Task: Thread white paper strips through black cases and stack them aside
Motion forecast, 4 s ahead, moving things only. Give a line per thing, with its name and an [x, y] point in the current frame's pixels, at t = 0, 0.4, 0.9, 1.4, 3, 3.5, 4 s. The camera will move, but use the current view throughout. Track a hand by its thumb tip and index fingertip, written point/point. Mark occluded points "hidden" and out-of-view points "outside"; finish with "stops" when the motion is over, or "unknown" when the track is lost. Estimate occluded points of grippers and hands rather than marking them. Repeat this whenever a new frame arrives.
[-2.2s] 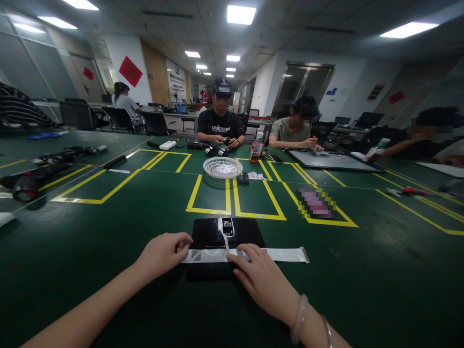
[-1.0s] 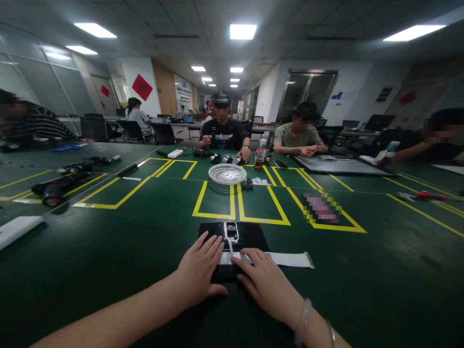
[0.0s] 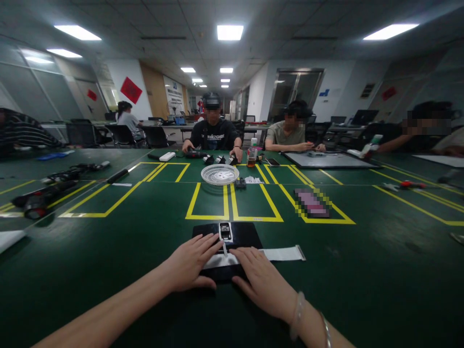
glossy black case: [225, 250] [225, 250] [225, 250] [225, 250] [53, 232] [48, 235] [42, 239]
white flat ribbon strip: [241, 256] [240, 256] [241, 256] [242, 256] [77, 221] [68, 225] [57, 231]
left hand: [218, 289]/[223, 244] [215, 268]/[227, 252] [218, 261]/[227, 247] [221, 285]/[228, 253] [83, 226]/[65, 230] unknown
right hand: [236, 278]/[229, 253] [237, 278]/[227, 260] [236, 279]/[226, 260] [237, 280]/[231, 260] [244, 267]/[238, 249] stops

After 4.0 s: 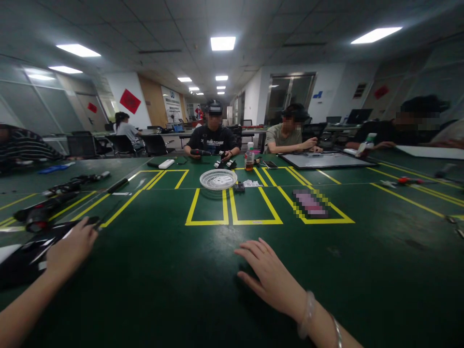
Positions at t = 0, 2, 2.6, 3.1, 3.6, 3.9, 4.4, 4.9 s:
glossy black case: [44, 251] [87, 238] [216, 256] [223, 259] stops
white flat ribbon strip: [58, 243] [236, 265] [240, 252] [244, 250] [238, 266] stops
left hand: [96, 229]/[95, 230] [107, 241]/[104, 231] [209, 287]/[219, 246] [205, 264]/[208, 246] [187, 262]/[191, 259] [187, 266]/[190, 266] [187, 267]/[188, 265] [183, 251]/[190, 254]
right hand: [243, 274]/[234, 253] [243, 272]/[229, 256] [249, 259]/[238, 244] [251, 256]/[237, 243] [246, 270]/[229, 262] [247, 272]/[227, 264] [247, 271]/[227, 263] [240, 273]/[225, 261]

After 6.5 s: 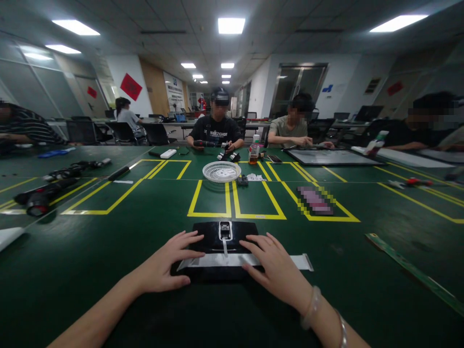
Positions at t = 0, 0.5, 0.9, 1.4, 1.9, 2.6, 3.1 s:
left hand: [192, 283]/[205, 254] [196, 294]/[209, 260] [195, 272]/[207, 249] [218, 294]/[234, 265] [218, 294]/[233, 261] [225, 254]/[230, 241] [227, 252]/[227, 238]

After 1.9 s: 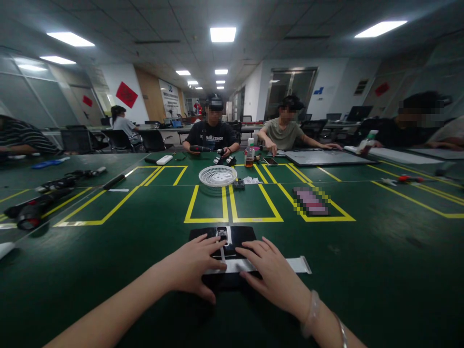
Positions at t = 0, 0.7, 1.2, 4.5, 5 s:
white flat ribbon strip: [241, 265] [240, 265] [241, 265] hidden [122, 232]
left hand: [214, 303]/[230, 268] [220, 260]/[226, 247] [223, 259]/[223, 243] unknown

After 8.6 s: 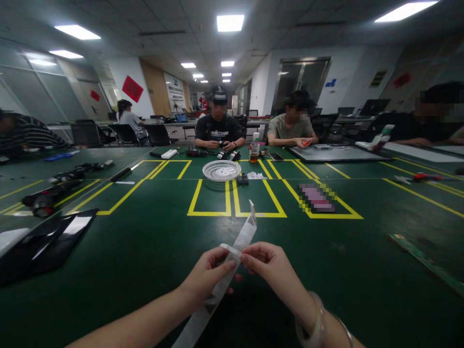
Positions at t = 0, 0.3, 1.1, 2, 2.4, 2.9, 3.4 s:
left hand: [242, 262]/[241, 259] [240, 261]/[241, 261] [233, 250]/[236, 256] [236, 253]/[237, 258] [238, 256]/[241, 262] [234, 250]/[232, 260] [237, 259]/[235, 262]
right hand: [238, 256]/[239, 255] [236, 257]/[236, 255] [240, 250]/[240, 257] [235, 259]/[242, 266] [236, 255]/[235, 260] stops

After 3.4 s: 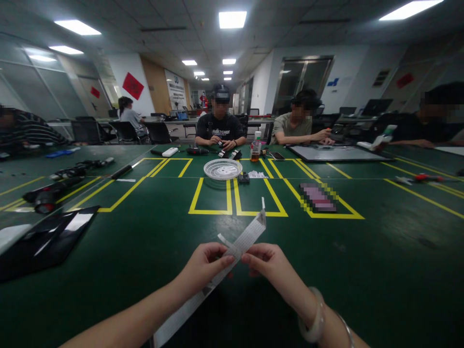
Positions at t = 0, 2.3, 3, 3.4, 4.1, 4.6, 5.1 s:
glossy black case: [48, 241] [82, 231] [226, 243] stops
white flat ribbon strip: [227, 262] [228, 259] [234, 254] [224, 255] [217, 257] stops
left hand: [239, 258]/[236, 260] [85, 237]/[90, 233] [212, 238]/[218, 222] [196, 260]/[195, 253] [204, 273]/[215, 259] [208, 272]/[218, 262] [208, 263]/[219, 260]
right hand: [239, 255]/[237, 258] [254, 261]/[243, 250] [257, 257]/[248, 240] [255, 257]/[242, 252] [249, 260]/[231, 255] [246, 261]/[228, 253] [241, 263]/[231, 247]

